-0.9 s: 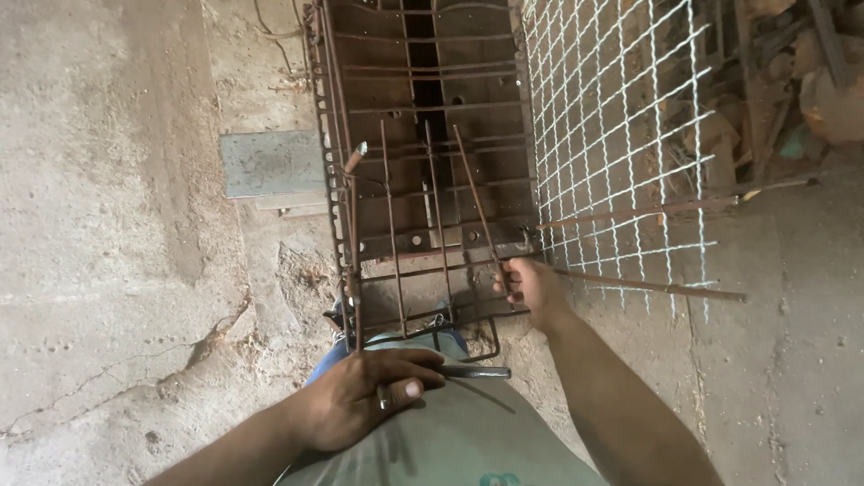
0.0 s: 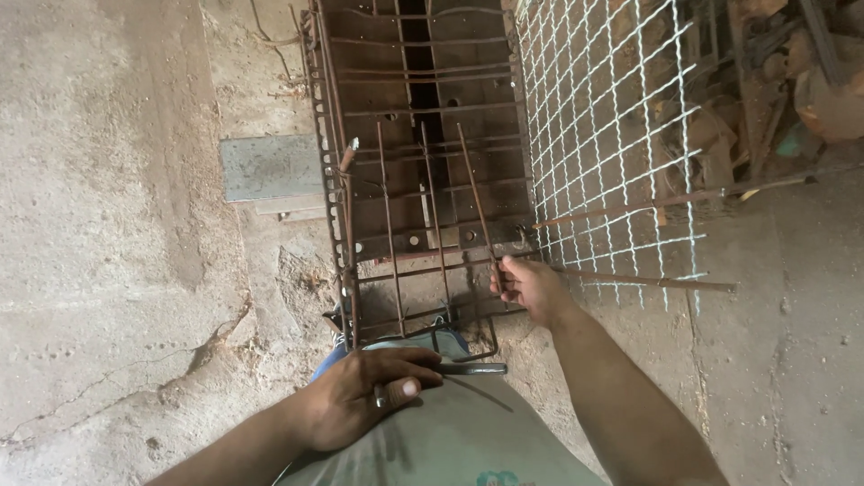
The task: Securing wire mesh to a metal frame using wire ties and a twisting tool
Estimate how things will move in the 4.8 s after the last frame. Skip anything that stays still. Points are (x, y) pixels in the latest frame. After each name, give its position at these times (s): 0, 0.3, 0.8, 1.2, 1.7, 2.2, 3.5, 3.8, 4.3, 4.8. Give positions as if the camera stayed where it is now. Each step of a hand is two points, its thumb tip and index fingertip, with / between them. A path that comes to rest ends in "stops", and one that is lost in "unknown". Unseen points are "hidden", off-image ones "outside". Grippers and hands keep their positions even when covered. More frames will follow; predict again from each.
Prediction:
dark metal twisting tool: (450, 369) (448, 364) (454, 362) (442, 368) (407, 373) (382, 374) (367, 374) (369, 373) (365, 377) (370, 390)
thin rusty metal rod: (482, 213) (481, 212) (479, 213) (478, 218) (475, 220) (468, 219) (477, 227) (473, 230) (477, 233) (466, 223)
left hand: (419, 386)/(442, 383) (415, 383)/(440, 381) (421, 378)/(446, 377) (410, 384)/(436, 382) (369, 389)/(404, 386) (346, 392)/(384, 386) (330, 393)/(370, 388) (335, 393)/(370, 389) (331, 394)/(368, 391) (335, 413)/(373, 402)
right hand: (509, 260)/(492, 274) (508, 262)/(493, 275) (501, 268)/(492, 273) (509, 269)/(508, 273) (497, 263)/(489, 263) (486, 267)/(474, 257) (495, 279)/(492, 265) (481, 276)/(486, 269) (488, 271)/(489, 269) (463, 254)/(475, 277)

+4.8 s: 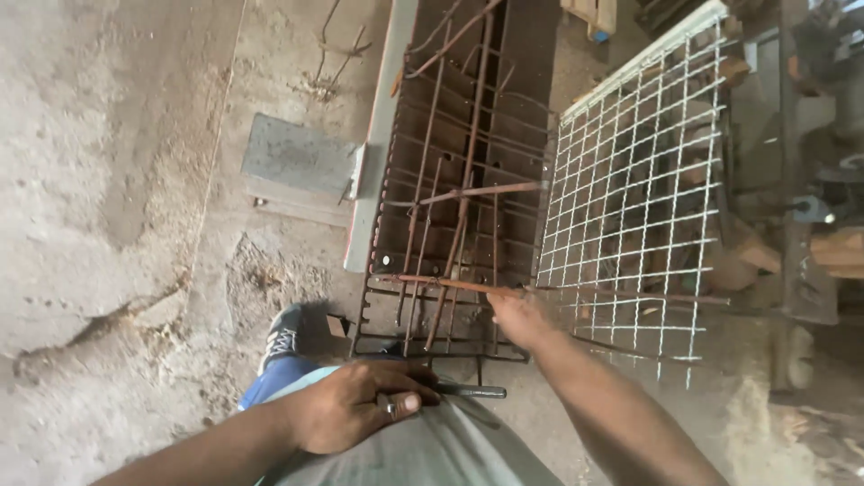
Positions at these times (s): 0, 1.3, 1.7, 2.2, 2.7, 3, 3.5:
dark metal twisting tool: (448, 389) (460, 382) (454, 381) (452, 387) (455, 389) (431, 365) (421, 364)
left hand: (422, 402)/(439, 402) (439, 395)/(448, 396) (434, 394)/(441, 397) (430, 401)/(438, 398) (436, 403)/(441, 398) (395, 381)/(402, 379) (379, 397)/(381, 391)
right hand: (491, 294)/(491, 317) (500, 245)/(509, 235) (500, 248)/(515, 232) (501, 248)/(515, 236) (499, 247)/(520, 233) (491, 302)/(507, 278) (457, 365)/(453, 350)

